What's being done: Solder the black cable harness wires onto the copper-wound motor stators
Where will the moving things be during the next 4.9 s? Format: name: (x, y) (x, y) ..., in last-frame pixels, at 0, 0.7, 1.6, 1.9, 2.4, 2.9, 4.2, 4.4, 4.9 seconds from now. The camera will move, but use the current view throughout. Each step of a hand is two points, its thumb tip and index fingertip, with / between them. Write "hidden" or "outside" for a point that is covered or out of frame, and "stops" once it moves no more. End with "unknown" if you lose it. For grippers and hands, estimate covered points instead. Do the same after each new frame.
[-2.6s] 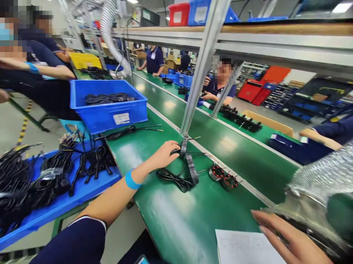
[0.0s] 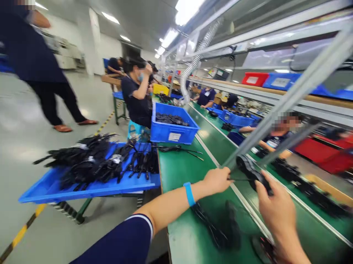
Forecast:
black figure-eight plastic housing: (254, 175) (267, 179) (291, 184) (279, 187) (289, 186) (289, 187) (274, 183) (272, 184) (267, 182)
bundled black cable harness: (234, 180) (197, 187) (200, 185) (201, 184) (201, 184) (202, 184) (197, 185) stops
left hand: (235, 182)/(229, 179) (247, 185)/(242, 178) (251, 181)/(251, 182) (255, 180)/(252, 182) (256, 181)/(251, 183) (256, 180)/(251, 182) (256, 181)/(255, 192) (256, 181)/(256, 190) (258, 182)/(257, 186)
right hand: (255, 183)/(259, 172) (277, 189)/(278, 178) (309, 198)/(316, 189) (299, 199)/(304, 190) (308, 202)/(316, 194) (303, 201)/(315, 193) (284, 199)/(291, 188) (284, 201)/(289, 189) (281, 201)/(282, 187)

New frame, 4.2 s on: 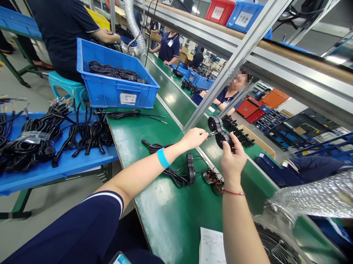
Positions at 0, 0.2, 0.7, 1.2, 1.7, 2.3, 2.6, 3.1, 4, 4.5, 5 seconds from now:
black figure-eight plastic housing: (220, 132) (219, 133) (215, 132) (215, 133) (211, 134) (205, 138) (201, 143) (199, 145) (189, 144) (181, 139) (170, 133)
bundled black cable harness: (157, 147) (157, 148) (156, 148) (156, 148) (156, 148) (156, 149) (156, 148) (158, 150) (164, 151) (153, 142) (150, 138)
left hand: (208, 133)/(207, 142) (208, 133)/(207, 140) (209, 133)/(208, 137) (209, 134)/(207, 138) (204, 136)/(206, 139) (195, 145)/(198, 148) (197, 144)/(196, 147) (196, 143)/(195, 145) (171, 154)/(172, 148) (167, 141)/(166, 139) (181, 157)/(180, 153)
right hand: (224, 142)/(230, 133) (224, 143)/(229, 134) (223, 144)/(225, 134) (220, 143)/(223, 133) (217, 145)/(218, 135) (212, 147)/(211, 139) (205, 151)/(204, 142) (204, 151)/(205, 145) (193, 151)/(192, 144) (182, 146)/(182, 139) (206, 161)/(206, 162)

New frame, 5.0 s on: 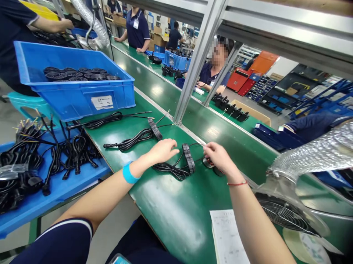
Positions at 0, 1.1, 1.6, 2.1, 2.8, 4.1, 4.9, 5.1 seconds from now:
black figure-eight plastic housing: (189, 158) (199, 127) (237, 108) (230, 115) (239, 119) (233, 125) (229, 127) (229, 127)
bundled black cable harness: (171, 170) (176, 167) (194, 152) (194, 172) (199, 176) stops
left hand: (176, 151)/(174, 147) (188, 150)/(187, 150) (204, 134)/(204, 135) (218, 131)/(220, 133) (230, 133)/(225, 137) (225, 130)/(223, 142) (228, 130)/(223, 136) (230, 129)/(222, 137)
right hand: (202, 148)/(202, 149) (205, 139)/(204, 135) (247, 125)/(244, 118) (244, 130)/(237, 124) (251, 135)/(247, 127) (243, 140)/(240, 132) stops

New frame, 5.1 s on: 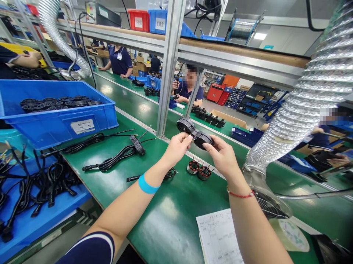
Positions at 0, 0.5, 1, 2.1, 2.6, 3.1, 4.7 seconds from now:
black figure-eight plastic housing: (195, 133) (196, 135) (196, 135) (178, 135) (182, 137) (190, 142) (152, 160)
bundled black cable harness: (164, 175) (165, 174) (165, 175) (164, 178) (166, 173) (171, 182) (132, 178)
left hand: (194, 136)/(190, 143) (194, 135)/(192, 143) (190, 136)/(189, 143) (177, 140)/(177, 143) (180, 168)/(178, 169) (183, 165)/(181, 164) (132, 185)/(134, 174)
right hand: (204, 144)/(203, 137) (207, 143)/(205, 137) (205, 148)/(204, 141) (184, 144)/(183, 137) (185, 143)/(187, 139) (193, 147)/(195, 145) (155, 167)/(156, 163)

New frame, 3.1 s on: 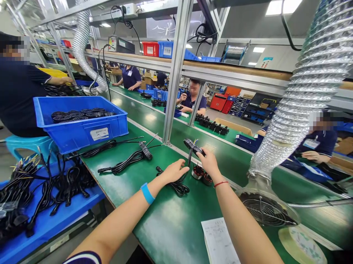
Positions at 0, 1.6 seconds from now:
black figure-eight plastic housing: (194, 147) (159, 165)
bundled black cable harness: (176, 185) (141, 181)
left hand: (188, 169)/(186, 169) (140, 188)/(142, 178)
right hand: (197, 152)/(198, 150) (162, 171)/(163, 168)

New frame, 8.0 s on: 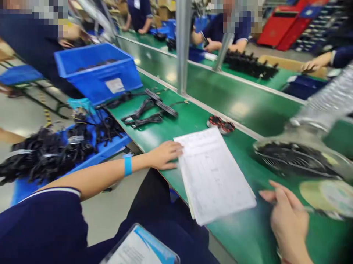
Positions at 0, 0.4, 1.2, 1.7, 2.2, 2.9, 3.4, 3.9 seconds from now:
white paper forms: (212, 175) (215, 181) (223, 192) (226, 192) (226, 192) (225, 192) (224, 191) (222, 189)
clear ballpoint pen: (312, 210) (311, 220) (270, 215) (253, 204) (255, 206) (253, 207) (260, 220) (263, 221)
left hand: (180, 170)/(186, 157) (198, 247)/(208, 221) (203, 241)/(218, 238) (203, 239)/(215, 234) (204, 244)/(216, 236) (205, 248)/(215, 241) (205, 243)/(214, 242) (205, 243)/(214, 240)
right hand: (274, 182)/(265, 178) (287, 194)/(268, 194) (231, 192)/(235, 196) (220, 185)/(224, 192) (219, 187)/(224, 193) (218, 188)/(223, 193) (221, 198)/(228, 207) (224, 200)/(234, 216)

